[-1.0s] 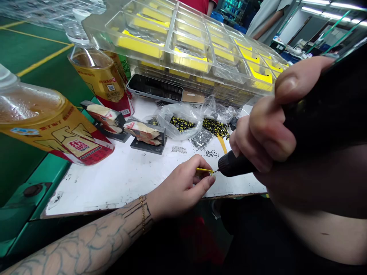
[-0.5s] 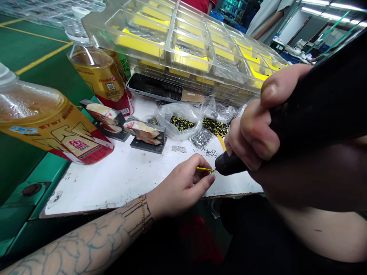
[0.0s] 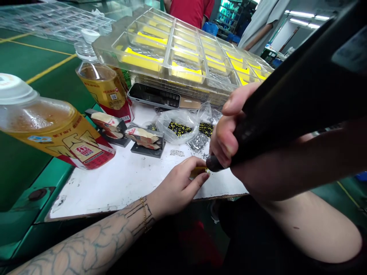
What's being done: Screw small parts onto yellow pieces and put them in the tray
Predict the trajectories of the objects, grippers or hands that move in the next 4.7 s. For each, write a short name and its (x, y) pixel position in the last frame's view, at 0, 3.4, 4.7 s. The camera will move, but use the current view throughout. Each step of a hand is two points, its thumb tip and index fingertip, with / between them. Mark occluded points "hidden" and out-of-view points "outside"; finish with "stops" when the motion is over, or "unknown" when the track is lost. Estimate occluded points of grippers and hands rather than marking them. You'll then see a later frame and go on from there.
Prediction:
black electric screwdriver: (292, 95) (296, 93) (277, 102)
left hand: (209, 176)/(208, 173) (206, 179)/(202, 177) (205, 176)/(201, 164)

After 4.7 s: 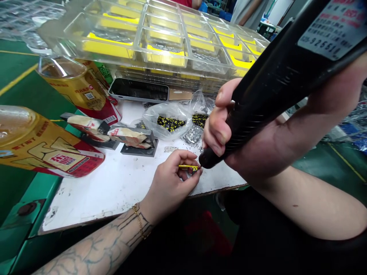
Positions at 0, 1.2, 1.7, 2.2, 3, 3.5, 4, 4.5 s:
black electric screwdriver: (275, 76) hidden hidden hidden (290, 61) outside stops
flat yellow plastic piece: (188, 167) (193, 168) (193, 168) (193, 168) (193, 168) (186, 165) (185, 166) (200, 178)
left hand: (201, 171)/(195, 159) (201, 176)/(197, 175) (201, 176)/(198, 174) (202, 174)/(196, 173) (202, 175)/(198, 169) (182, 152)/(179, 161) (182, 153)/(180, 157) (200, 180)/(214, 177)

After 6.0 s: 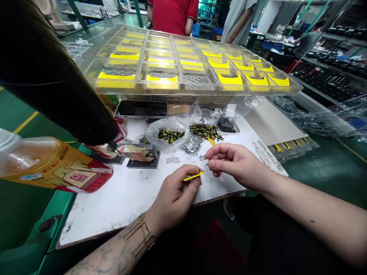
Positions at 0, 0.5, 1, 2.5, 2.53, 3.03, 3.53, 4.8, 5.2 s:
black electric screwdriver: (49, 84) (49, 84) (49, 84) (49, 84) (49, 84) (49, 84) (49, 84) (49, 84) (131, 95)
flat yellow plastic piece: (193, 176) (195, 180) (200, 187) (193, 184) (193, 183) (194, 183) (193, 181) (182, 171) (173, 168)
left hand: (198, 180)/(203, 176) (201, 183)/(204, 178) (205, 190)/(211, 190) (204, 186)/(200, 177) (204, 186)/(200, 177) (203, 185)/(204, 170) (201, 182)/(204, 169) (184, 166)/(184, 153) (175, 161)/(173, 153)
right hand: (208, 166)/(207, 160) (204, 171)/(204, 164) (210, 185)/(206, 175) (198, 176)/(206, 184) (198, 176)/(206, 184) (198, 175)/(205, 183) (199, 172)/(201, 182) unknown

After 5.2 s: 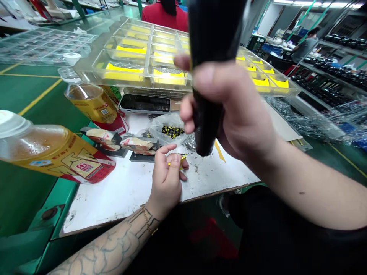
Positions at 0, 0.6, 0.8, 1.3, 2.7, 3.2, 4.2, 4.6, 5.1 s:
black electric screwdriver: (183, 81) (222, 103) (236, 101) (256, 105) (250, 111) (250, 111) (259, 86) (259, 85) (270, 89)
flat yellow plastic piece: (177, 161) (183, 164) (185, 164) (191, 168) (197, 173) stops
left hand: (178, 155)/(176, 148) (193, 163)/(184, 149) (198, 167)/(187, 149) (205, 175)/(198, 153) (206, 174)/(204, 167) (205, 174)/(204, 169) (204, 170)/(202, 168) stops

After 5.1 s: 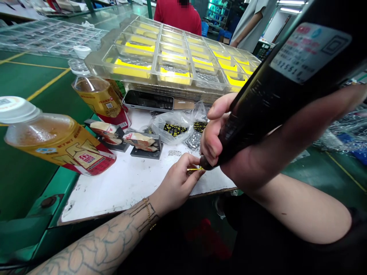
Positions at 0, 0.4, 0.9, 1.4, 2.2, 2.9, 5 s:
black electric screwdriver: (275, 92) (263, 91) (246, 96) (252, 97) (254, 101) (260, 108) hidden

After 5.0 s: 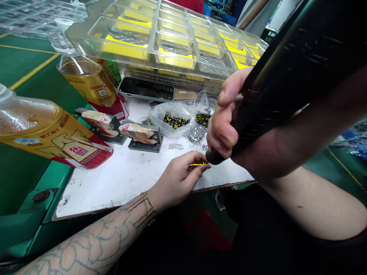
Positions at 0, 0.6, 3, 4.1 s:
black electric screwdriver: hidden hidden (261, 84) (268, 94)
flat yellow plastic piece: (198, 165) (199, 166) (188, 160) (198, 165)
left hand: (207, 166)/(209, 165) (206, 167)/(208, 167) (202, 163)/(192, 147) (206, 166)/(208, 163)

